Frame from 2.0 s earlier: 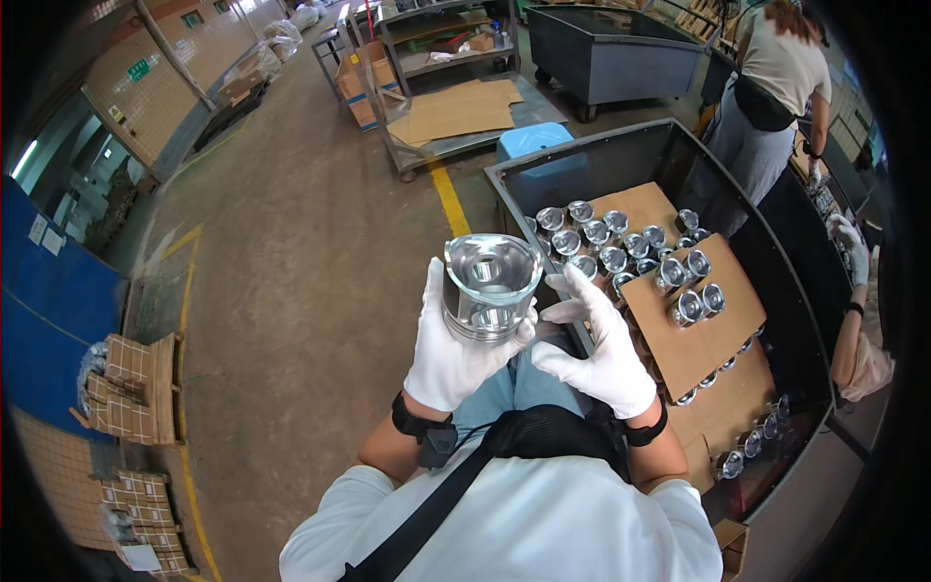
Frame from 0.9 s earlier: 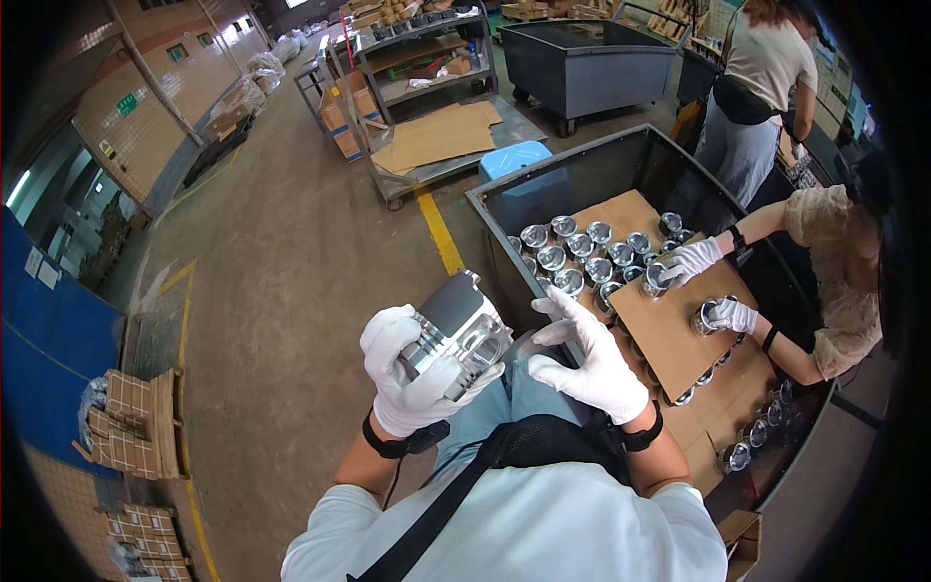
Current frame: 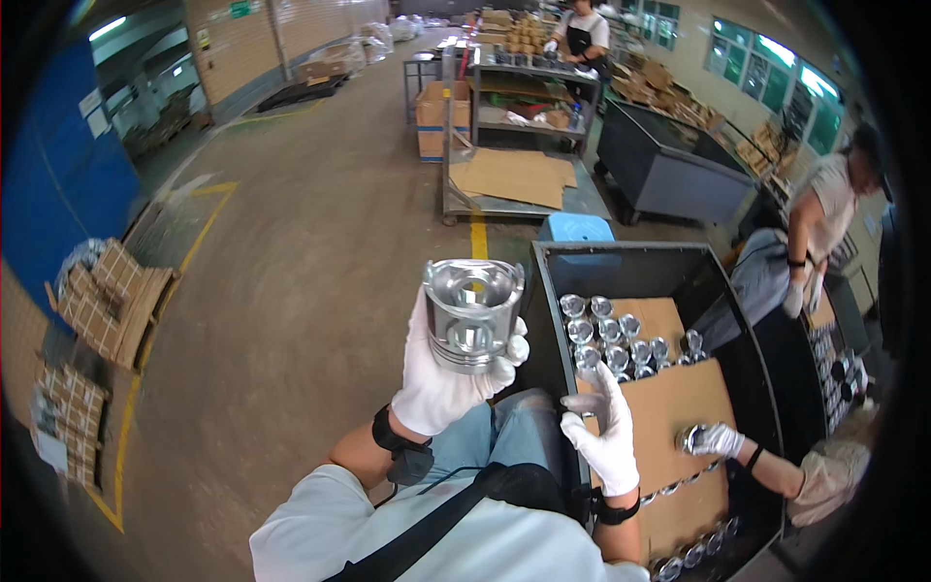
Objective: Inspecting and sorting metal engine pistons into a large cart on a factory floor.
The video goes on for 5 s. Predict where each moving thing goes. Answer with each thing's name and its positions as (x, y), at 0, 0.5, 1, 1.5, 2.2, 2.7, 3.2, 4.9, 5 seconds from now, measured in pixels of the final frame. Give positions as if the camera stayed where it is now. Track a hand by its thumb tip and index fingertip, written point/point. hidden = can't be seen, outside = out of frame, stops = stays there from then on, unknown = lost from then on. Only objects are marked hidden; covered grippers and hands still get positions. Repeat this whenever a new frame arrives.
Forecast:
metal engine piston: (473, 313) (482, 326) (609, 389) (711, 471) (683, 507) (698, 503) (720, 492) stops
metal engine piston: (668, 569) (668, 569) (668, 569) (668, 569) (668, 569) (668, 569) (668, 569) (654, 365) (623, 342)
left hand: (426, 284)/(512, 294) (415, 293)/(513, 300) (535, 326)/(560, 341) (513, 463)/(522, 472) (485, 464)/(496, 454) (503, 466)/(513, 456) (505, 471)/(514, 464) (576, 350)/(588, 388) (559, 322)/(590, 373)
right hand: (561, 427)/(599, 365) (565, 423)/(598, 366) (549, 421)/(574, 385) (684, 465)/(678, 476) (671, 503)/(671, 506) (683, 501)/(687, 500) (681, 500)/(702, 494) (663, 330)/(644, 325) (631, 295)/(607, 298)

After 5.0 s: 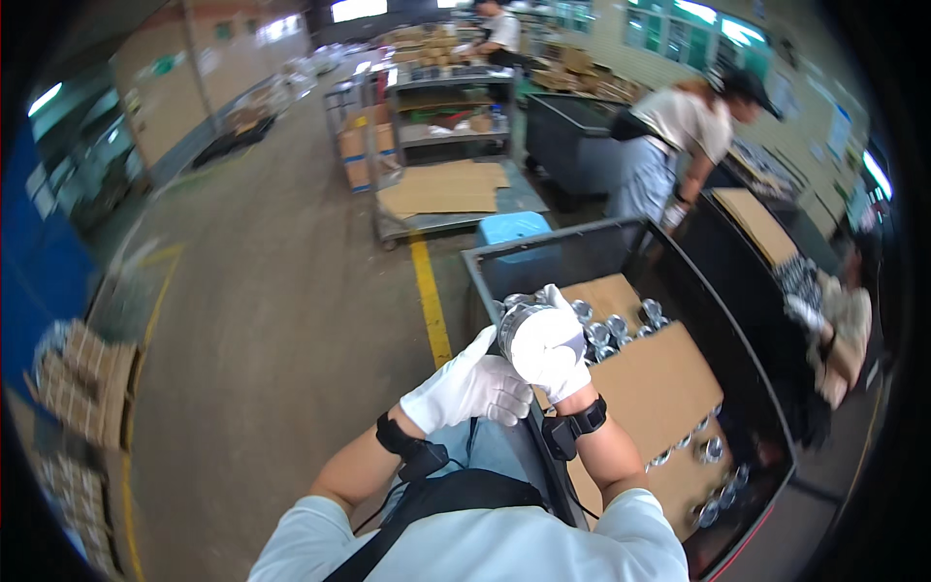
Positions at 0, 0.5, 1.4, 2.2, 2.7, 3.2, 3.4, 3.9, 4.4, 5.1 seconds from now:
metal engine piston: (538, 339) (437, 348) (466, 334) (519, 343) (505, 337) (514, 338) (493, 345) (597, 347) (720, 398) (732, 384)
left hand: (483, 329)/(528, 372) (438, 305)/(492, 309) (428, 300)/(486, 302) (449, 313)/(503, 311) (416, 308)/(471, 301) (467, 359)/(474, 299) (454, 389)/(481, 322) (551, 410)/(553, 309) (546, 418)/(554, 394) (521, 442)/(535, 413)
right hand: (554, 287)/(528, 295) (542, 279)/(515, 287) (510, 391)/(539, 332) (482, 382)/(513, 319) (492, 388)/(526, 298) (502, 392)/(528, 314) (498, 399)/(513, 345) (571, 402)/(583, 351) (711, 407)/(703, 404) (727, 396)/(722, 389)

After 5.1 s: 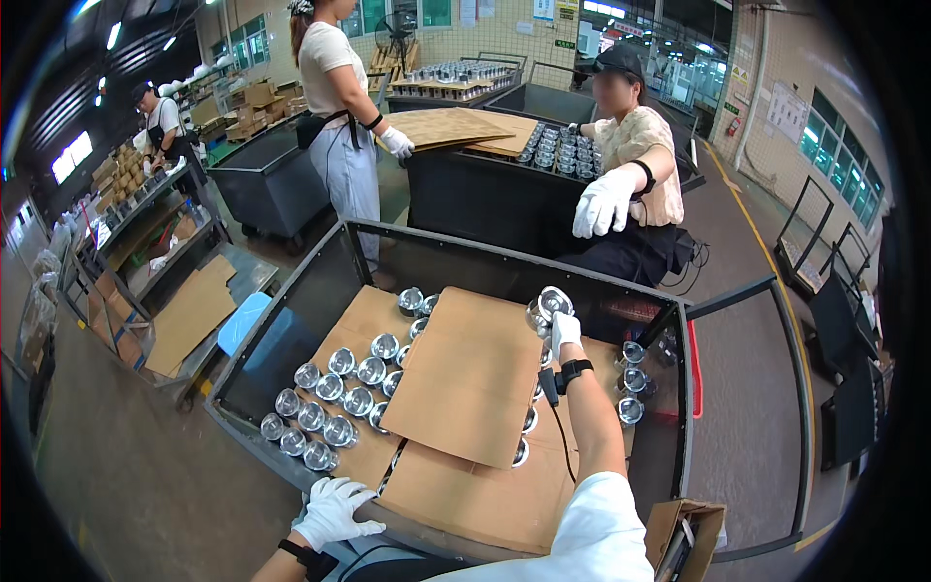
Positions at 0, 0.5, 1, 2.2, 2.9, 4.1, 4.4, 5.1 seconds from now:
metal engine piston: (630, 410) (630, 410) (630, 410) (567, 397) (218, 546) (249, 551) (259, 551) (253, 558)
left hand: (383, 530)/(373, 495) (383, 530)/(371, 495) (373, 528)/(366, 497) (377, 489)/(373, 468) (192, 540)/(213, 521) (221, 536)/(241, 512) (225, 541)/(252, 515) (220, 556)/(253, 520)
right hand: (557, 316)/(546, 314) (567, 295)/(560, 298) (578, 317)/(583, 316) (565, 389)/(559, 385) (499, 427)/(519, 422) unknown

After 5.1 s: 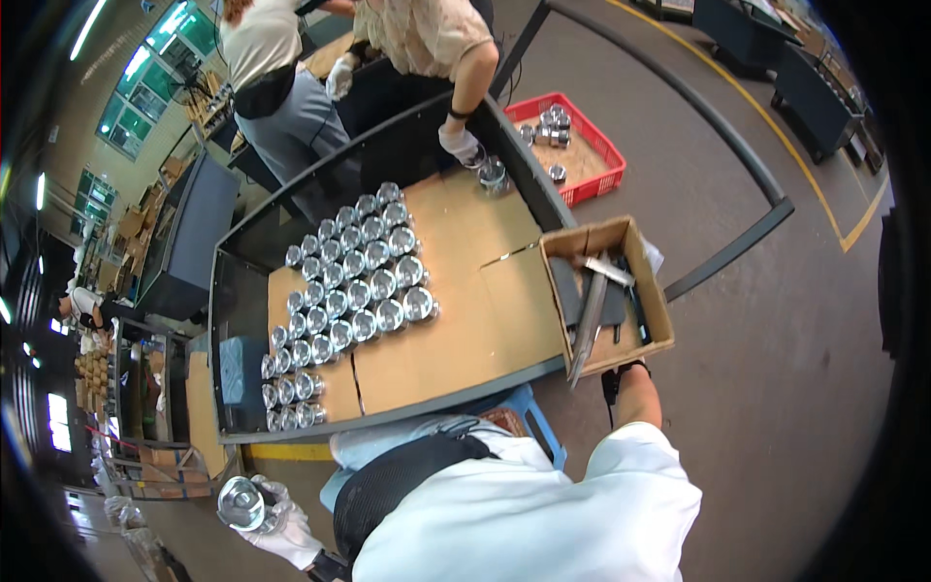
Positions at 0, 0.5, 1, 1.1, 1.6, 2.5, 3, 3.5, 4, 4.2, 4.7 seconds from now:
metal engine piston: (247, 505) (260, 484) (242, 500) (238, 509) (254, 461) (241, 471) (239, 492) (229, 494) (224, 498) (229, 497) (208, 516)
left hand: (230, 517)/(240, 479) (231, 496)/(243, 467) (220, 523)/(224, 486) (220, 532)/(222, 496) (220, 550)/(219, 505) (239, 532)/(223, 496) (225, 506)/(230, 471) (220, 512)/(218, 470) (226, 541)/(210, 483) (228, 536)/(205, 493) (233, 517)/(193, 527)
right hand: (620, 345)/(616, 346) (583, 424)/(588, 418) (311, 447)/(293, 439) (271, 493)/(238, 483) (242, 446)/(251, 467) (246, 447)/(249, 468) (238, 473)/(224, 477) (251, 499)/(202, 468) (258, 502)/(205, 461) (257, 492)/(233, 470) (359, 480)/(382, 481)

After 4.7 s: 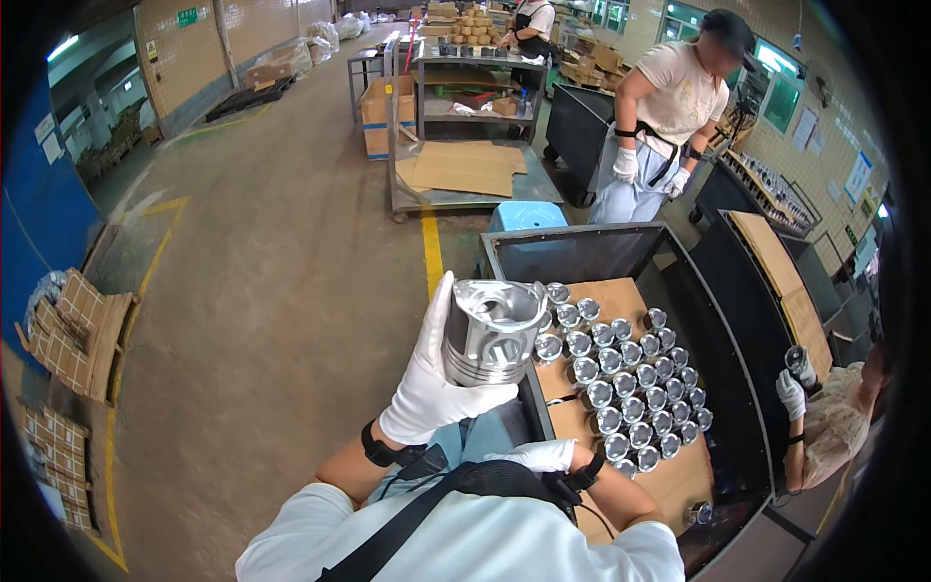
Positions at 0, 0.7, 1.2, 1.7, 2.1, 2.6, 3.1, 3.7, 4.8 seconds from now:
metal engine piston: (492, 333) (551, 333) (557, 353) (517, 344) (542, 352) (530, 339) (516, 335) (484, 341) (541, 372)
left hand: (509, 394)/(449, 276) (516, 375)/(477, 285) (463, 343)/(541, 334) (525, 389)/(479, 292) (528, 400)/(479, 307) (484, 378)/(494, 307) (472, 374)/(488, 310) (449, 387)/(464, 295) (522, 410)/(515, 340)
right hand: (494, 459)/(481, 467) (505, 366)/(540, 302) (510, 388)/(555, 321) (510, 396)/(571, 305) (503, 400)/(553, 311) (497, 401)/(554, 332) (497, 404)/(558, 324) (477, 430)/(513, 343) (532, 402)/(534, 381)

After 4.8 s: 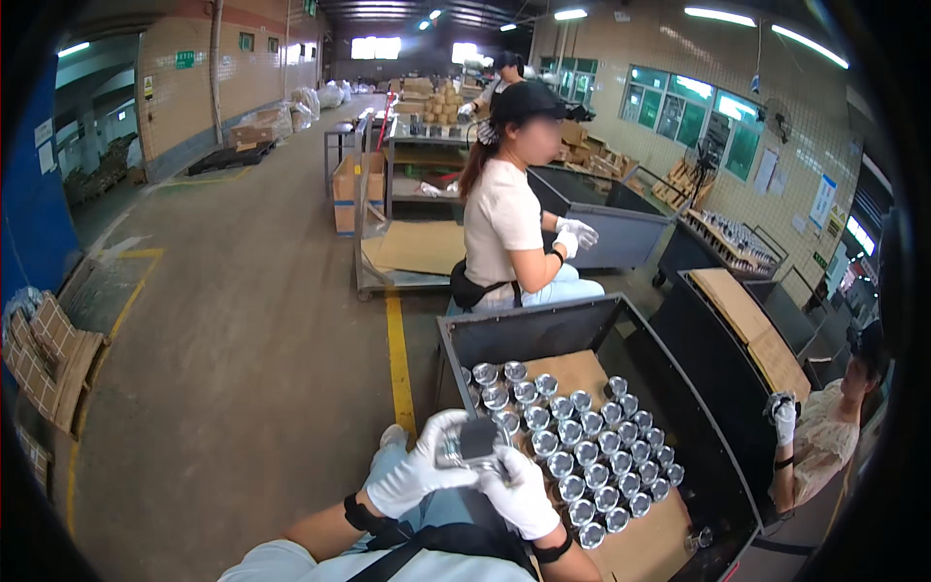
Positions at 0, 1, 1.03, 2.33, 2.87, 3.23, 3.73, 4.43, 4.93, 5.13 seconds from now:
metal engine piston: (474, 445) (632, 565) (634, 563) (650, 545) stops
metal engine piston: (589, 535) (589, 535) (589, 535) (570, 530) (353, 430) (239, 428) (270, 451) (271, 445) (296, 439) (294, 448)
left hand: (471, 480)/(463, 417) (436, 558)/(435, 567) (435, 559)/(433, 568) (409, 514)/(409, 505) (364, 451)/(348, 410) (228, 437)/(237, 418) (251, 455)/(271, 442) (251, 449)/(272, 432) (276, 447)/(302, 430) (273, 452)/(300, 436)
right hand: (482, 473)/(484, 453) (626, 560)/(628, 564) (626, 558)/(630, 563) (571, 524)/(583, 522) (371, 448)/(379, 438) (406, 473)/(400, 467) (466, 530)/(470, 532) (486, 537)/(474, 546) (493, 530)/(477, 538) (515, 494)/(500, 503)

